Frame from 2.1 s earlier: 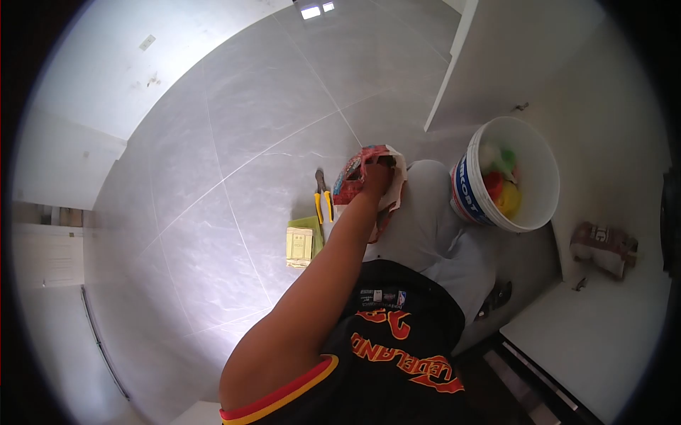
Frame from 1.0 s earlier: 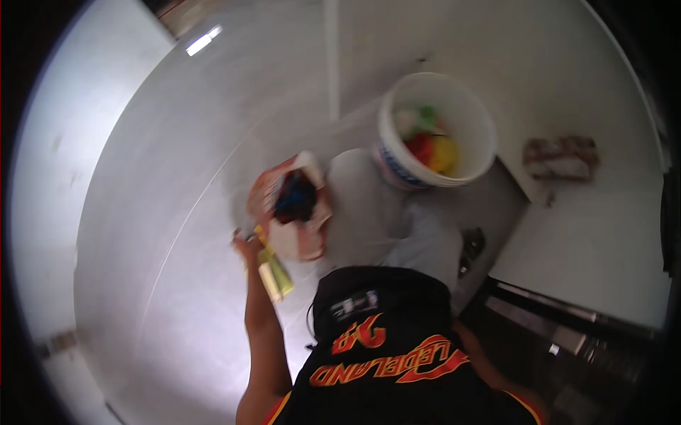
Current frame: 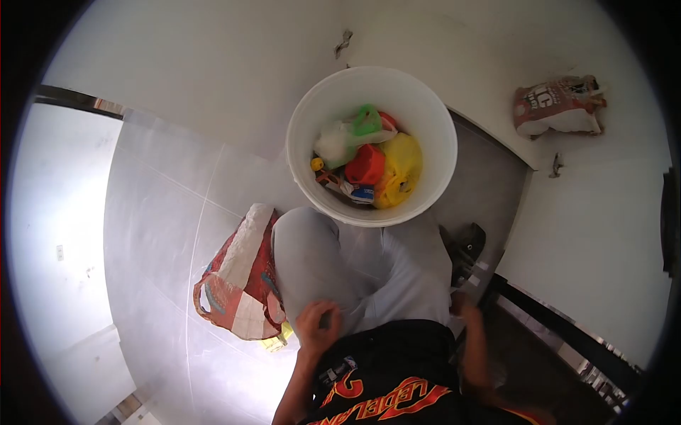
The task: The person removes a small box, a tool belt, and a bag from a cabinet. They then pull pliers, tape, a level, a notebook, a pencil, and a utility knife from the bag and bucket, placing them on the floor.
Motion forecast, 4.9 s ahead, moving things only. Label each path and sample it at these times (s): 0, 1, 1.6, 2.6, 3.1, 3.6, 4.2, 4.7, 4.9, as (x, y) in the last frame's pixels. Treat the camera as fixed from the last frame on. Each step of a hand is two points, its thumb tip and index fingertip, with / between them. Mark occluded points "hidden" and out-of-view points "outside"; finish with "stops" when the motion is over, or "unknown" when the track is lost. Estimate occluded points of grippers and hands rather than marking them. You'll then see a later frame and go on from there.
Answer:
orange octagonal junction box: (365, 166) (356, 184) (203, 338) (219, 285) stops
clear plastic bag with green contents: (350, 133) (350, 133) (350, 133) (350, 133) (350, 133) (347, 137) (367, 161) (377, 169) (374, 161)
left hand: (337, 308)/(333, 303) (338, 286)/(328, 275) (229, 366)/(218, 362) (233, 290)/(231, 287) (184, 347)/(172, 348) (308, 329)/(300, 326) (311, 304)/(308, 300) (359, 237)/(345, 214) (398, 178)/(369, 159)

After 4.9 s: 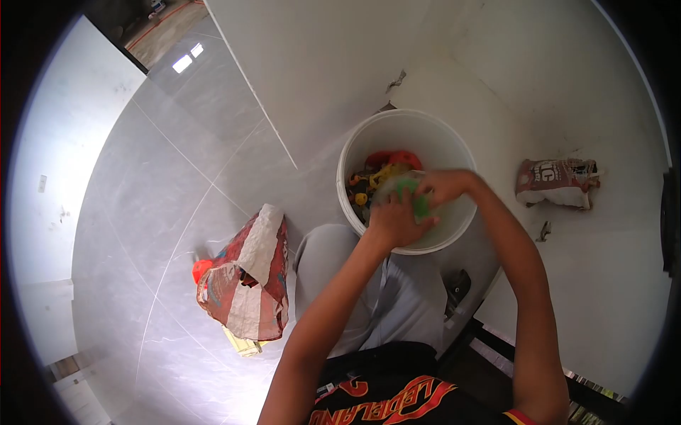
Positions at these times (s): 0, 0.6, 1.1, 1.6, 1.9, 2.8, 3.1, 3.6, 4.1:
orange octagonal junction box: (404, 160) (393, 159) (393, 159) (407, 153) (427, 156) (285, 366) (273, 382) (250, 380) (281, 332)
small yellow plastic bag: (383, 174) (384, 174) (384, 174) (390, 160) (405, 145) (250, 358) (220, 399) (188, 411) (228, 369)
clear plastic bag with green contents: (406, 195) (409, 206) (409, 207) (411, 203) (409, 198) (395, 222) stops
left hand: (431, 215)/(406, 192) (433, 238)/(401, 236) (412, 239)/(401, 233) (427, 237)/(405, 230) (426, 236)/(409, 225) (284, 334)/(272, 313) (255, 368)/(239, 348) (189, 392)/(186, 378) (224, 356)/(218, 354)
right hand: (432, 204)/(419, 200) (402, 159)/(401, 154) (395, 162)/(391, 154) (416, 149)/(416, 144) (442, 143)/(431, 128) (313, 328)/(307, 305) (295, 347)/(285, 329) (264, 360)/(261, 345) (272, 318)/(274, 314)

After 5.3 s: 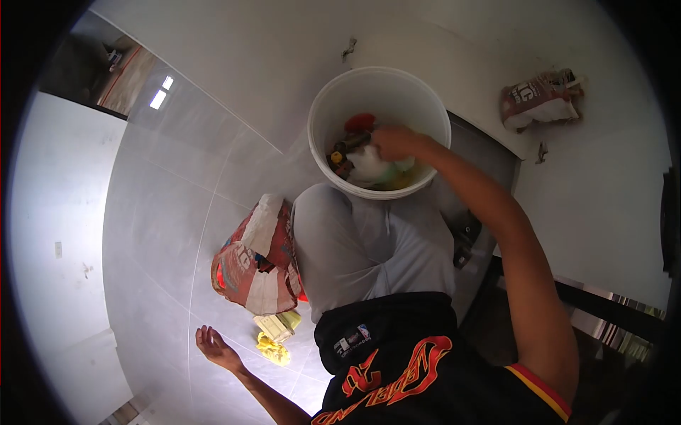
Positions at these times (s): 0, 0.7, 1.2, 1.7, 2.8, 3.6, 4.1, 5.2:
clear plastic bag with green contents: (378, 166) (499, 120) (457, 187) (451, 191) stops
orange hacksaw blade: hidden (352, 155) (352, 155) (352, 155) (386, 99) (340, 237) (301, 299) (216, 329)
left hand: (211, 329)/(199, 327) (233, 314)/(225, 311) (352, 279)/(349, 274) (355, 274)/(353, 271) (351, 276)/(347, 273) (335, 289)/(338, 272) (316, 323)/(318, 310) (224, 332)/(226, 328)
right hand: (391, 156)/(382, 148) (528, 110)/(515, 101) (465, 174)/(470, 168) (395, 160)/(385, 155) (394, 93)/(395, 96) (347, 189)/(340, 189) (312, 262)/(300, 246) (396, 199)/(389, 185)

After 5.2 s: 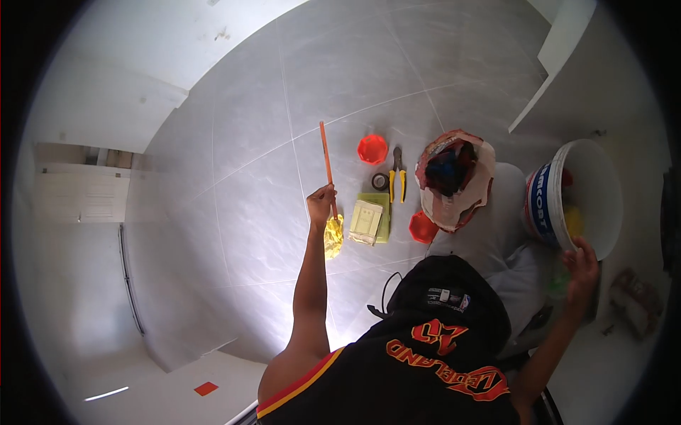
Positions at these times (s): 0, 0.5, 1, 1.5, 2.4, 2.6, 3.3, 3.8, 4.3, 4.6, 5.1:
orange hacksaw blade: (329, 173) (335, 180) (343, 179) (343, 174) hidden hidden hidden hidden hidden hidden hidden
blue and white notebook-like pack: (543, 207) (543, 207) (543, 207) (543, 207) (543, 207) (543, 207) (543, 207) (543, 207) (538, 208) (563, 181) (564, 179)
left hand: (331, 182)/(334, 182) (337, 189)/(337, 191) (343, 189)/(344, 192) (341, 187)/(332, 185) (524, 189)/(519, 170) (565, 187)/(562, 165) (563, 166)/(564, 150) stops
right hand: (581, 247)/(579, 236) (578, 259)/(576, 250) (572, 253)/(570, 246) (568, 260)/(566, 253) (569, 265)/(569, 256) (569, 268)/(568, 259) (601, 247)/(601, 241) (572, 199)/(571, 194) (543, 223)/(548, 205) (572, 200)/(569, 195) (575, 188)/(576, 185)

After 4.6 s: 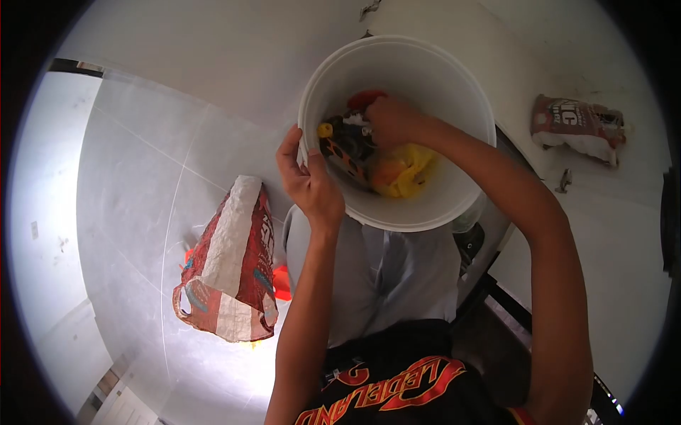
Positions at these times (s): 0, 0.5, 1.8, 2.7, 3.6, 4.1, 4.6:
blue and white notebook-like pack: (360, 122) (358, 121) (364, 126) (367, 301) (339, 284) (332, 295) (202, 357)
black and yellow screwdriver: (326, 133) (326, 133) (326, 133) (326, 133) (383, 143) (444, 159) (362, 391)
left hand: (313, 148)/(299, 126) (313, 148)/(300, 127) (312, 148)/(300, 127) (396, 316)/(385, 282) (351, 294)/(348, 278) (337, 307)/(334, 284) (206, 362)/(202, 358)
right hand: (388, 137)/(383, 128) (379, 119)/(381, 111) (395, 125)/(388, 121) (391, 295)/(378, 239) (350, 164)/(358, 140) (470, 145)/(469, 116) (394, 332)/(401, 270)

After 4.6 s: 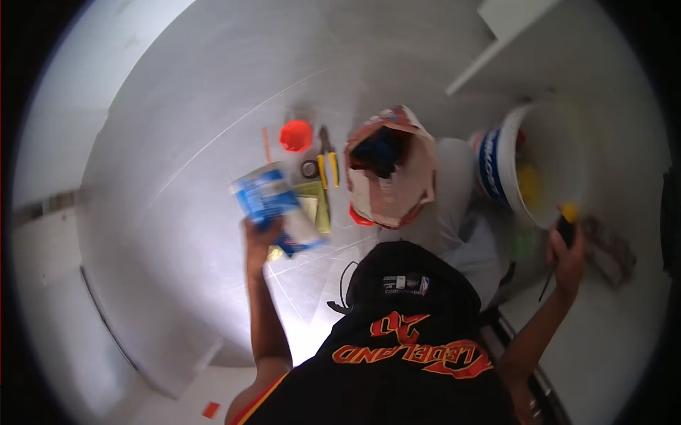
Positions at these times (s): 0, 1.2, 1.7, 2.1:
black and yellow screwdriver: (565, 232) (489, 269) (458, 281) hidden
right hand: (554, 229)/(559, 205) (475, 273)/(486, 268) (446, 281)/(452, 279) (482, 278)/(485, 273)

